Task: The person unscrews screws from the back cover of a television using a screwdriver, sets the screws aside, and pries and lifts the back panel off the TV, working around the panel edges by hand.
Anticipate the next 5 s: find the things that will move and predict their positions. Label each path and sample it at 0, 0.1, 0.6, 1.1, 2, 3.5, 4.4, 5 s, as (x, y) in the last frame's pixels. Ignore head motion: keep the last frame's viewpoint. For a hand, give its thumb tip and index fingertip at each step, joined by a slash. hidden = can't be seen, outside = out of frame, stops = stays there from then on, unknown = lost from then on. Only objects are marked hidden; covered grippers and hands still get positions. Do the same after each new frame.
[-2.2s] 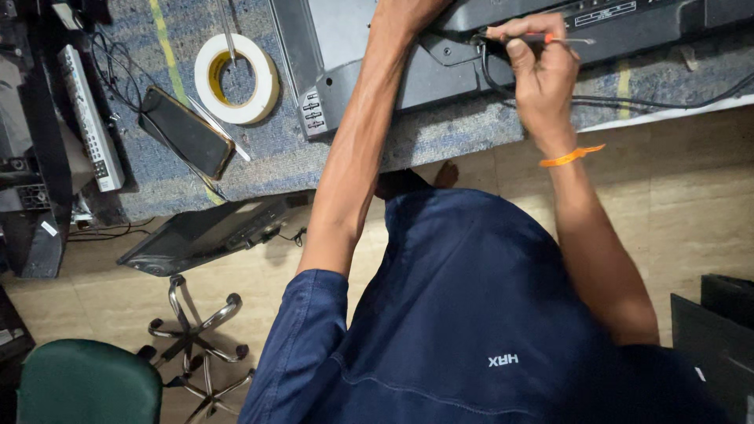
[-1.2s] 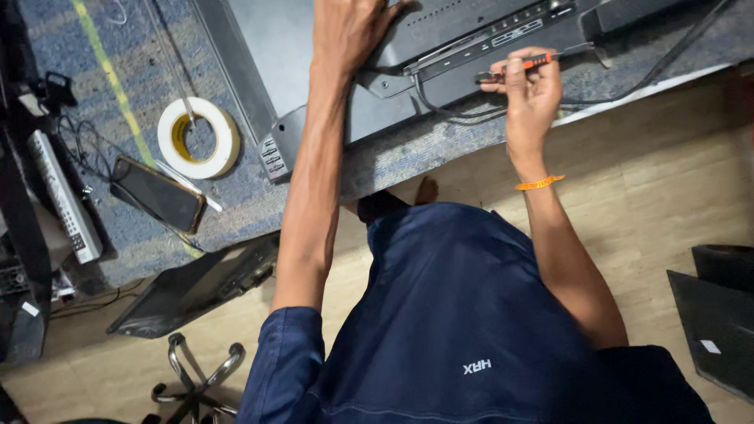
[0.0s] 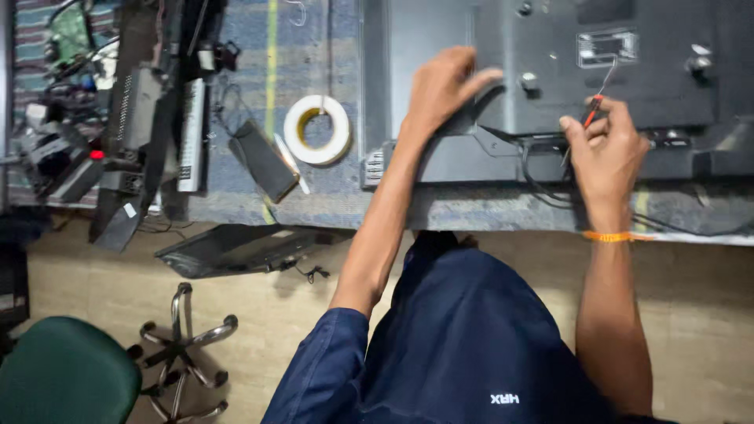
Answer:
small orange-handled metal pry tool: (593, 112) (570, 93) (554, 83) stops
long red-handled screwdriver: (326, 41) (326, 41) outside outside outside outside outside outside
left hand: (487, 69)/(459, 67) (403, 45)/(382, 47) (346, 60)/(344, 71) outside outside outside (566, 45)/(560, 41) (748, 67)/(747, 55)
right hand: (563, 123)/(585, 110) (546, 102)/(572, 84) (581, 75)/(598, 54) outside outside outside outside outside

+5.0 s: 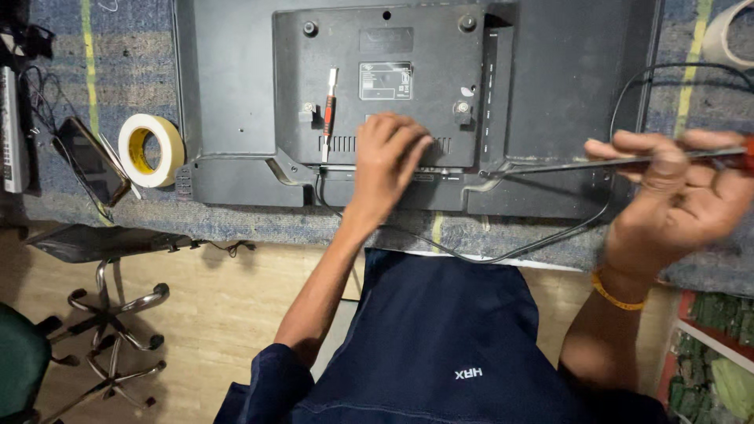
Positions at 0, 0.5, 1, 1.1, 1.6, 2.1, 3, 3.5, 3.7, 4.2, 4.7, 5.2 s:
long red-handled screwdriver: (672, 158) (662, 152) (651, 161) (652, 155) outside outside outside outside outside outside outside outside
small black screw: hidden hidden (486, 162) (477, 155) hidden hidden (222, 93) stops
left hand: (429, 144)/(423, 133) (426, 135)/(422, 126) (480, 166)/(482, 137) (468, 156)/(470, 134) (211, 81)/(210, 67) (246, 42)/(234, 26) outside outside outside outside (225, 27)/(231, 35) (292, 151)/(252, 116)
right hand: (680, 151)/(685, 142) (681, 149)/(670, 134) (736, 177)/(693, 154) (737, 171)/(698, 148) outside outside outside outside outside outside outside (538, 8)/outside

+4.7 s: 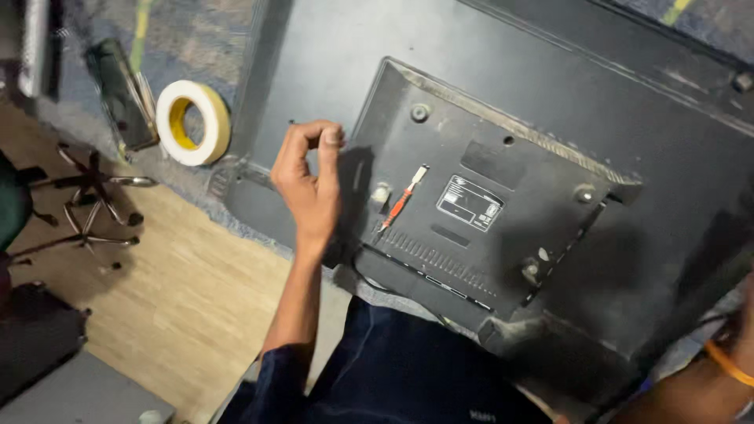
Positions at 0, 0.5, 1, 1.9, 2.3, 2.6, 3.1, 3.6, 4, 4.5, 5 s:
small orange-handled metal pry tool: (401, 204) (401, 204) (438, 235) (618, 282) (582, 300) stops
long red-handled screwdriver: (692, 214) (698, 200) (688, 227) stops
dark grey TV back cover panel: (469, 205) (469, 205) (469, 205) (469, 205) (469, 205) (471, 213) (461, 224) (485, 207) (475, 215) (472, 221) (431, 249)
left hand: (331, 133)/(333, 136) (346, 261)/(320, 208) (334, 261)/(318, 230) (315, 252)/(312, 231) (307, 242)/(307, 224) (300, 237)/(299, 217) (311, 240)/(303, 213) (291, 237)/(285, 221) (295, 233)/(284, 212) (314, 231)/(306, 213) (331, 274)/(318, 228)
right hand: (720, 220)/(723, 214) (658, 238)/(679, 225) (433, 269)/(435, 259) (598, 292)/(617, 292) (361, 250)/(392, 226) (348, 207)/(366, 221) (334, 236)/(361, 206) (372, 117)/(407, 104) (381, 119)/(401, 106) (393, 115)/(403, 107) (438, 238)/(458, 230)

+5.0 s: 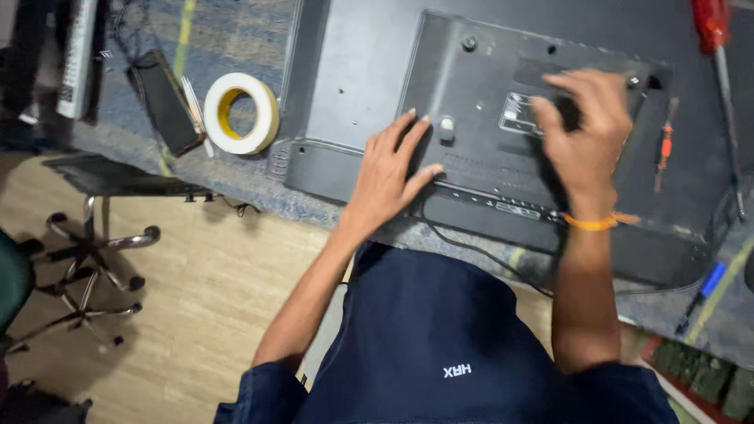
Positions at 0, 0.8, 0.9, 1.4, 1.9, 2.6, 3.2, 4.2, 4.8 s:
left hand: (439, 166)/(420, 122) (456, 142)/(422, 136) (456, 142)/(420, 136) (454, 143)/(424, 136) (450, 140)/(421, 134) (442, 143)/(423, 133) (479, 46)/(454, 23) (478, 53)/(454, 31) (478, 52)/(460, 21)
right hand: (535, 103)/(554, 87) (591, 154)/(600, 171) (589, 150)/(600, 172) (615, 206)/(639, 185) (613, 174)/(620, 183) (626, 163)/(625, 179) (625, 159)/(625, 181) (593, 193)/(620, 203) (598, 186)/(618, 198)

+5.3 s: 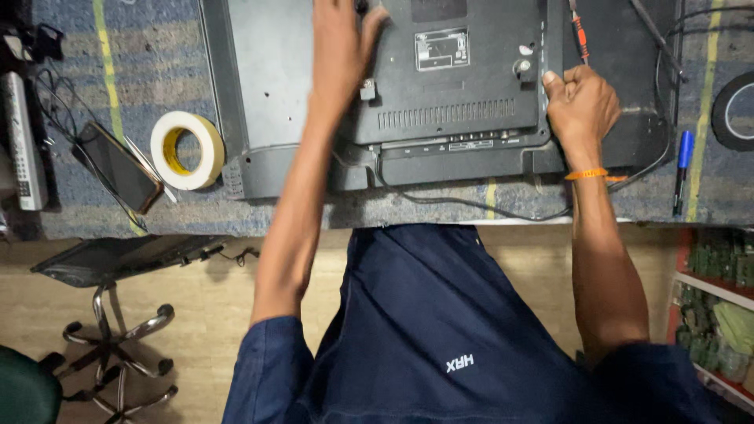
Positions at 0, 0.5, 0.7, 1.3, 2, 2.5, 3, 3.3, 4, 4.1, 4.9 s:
right hand: (547, 76)/(563, 85) (545, 72)/(574, 67) (538, 82)/(568, 70) (537, 84)/(561, 84) (536, 84)/(571, 90) (548, 68)/(562, 73) (552, 67)/(566, 72) (551, 69)/(568, 72) (547, 67)/(572, 72) (545, 66)/(573, 72) outside

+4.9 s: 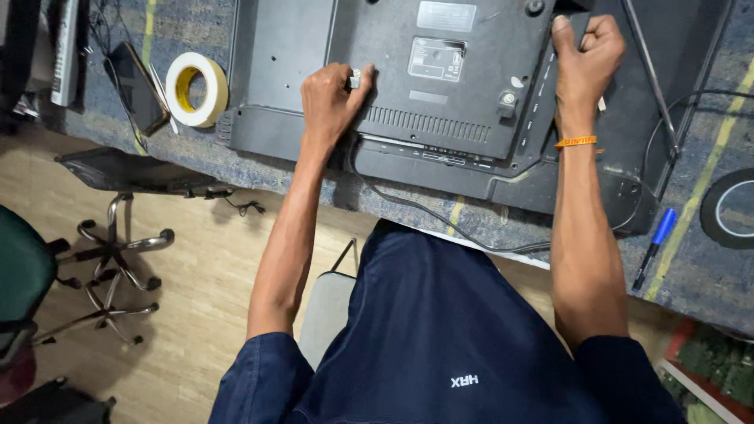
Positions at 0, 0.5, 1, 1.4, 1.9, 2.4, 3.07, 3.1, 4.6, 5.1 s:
dark grey TV back cover panel: (436, 61) (436, 63) (442, 67) (417, 51) (417, 51) (417, 51) (438, 53) (438, 53) (432, 53) (430, 52)
left hand: (372, 72)/(344, 93) outside outside outside outside outside outside outside outside outside
right hand: (556, 3)/(577, 34) (567, 8)/(573, 36) (568, 15)/(572, 40) outside outside outside outside outside (353, 131)/(330, 66) (346, 129)/(329, 69)

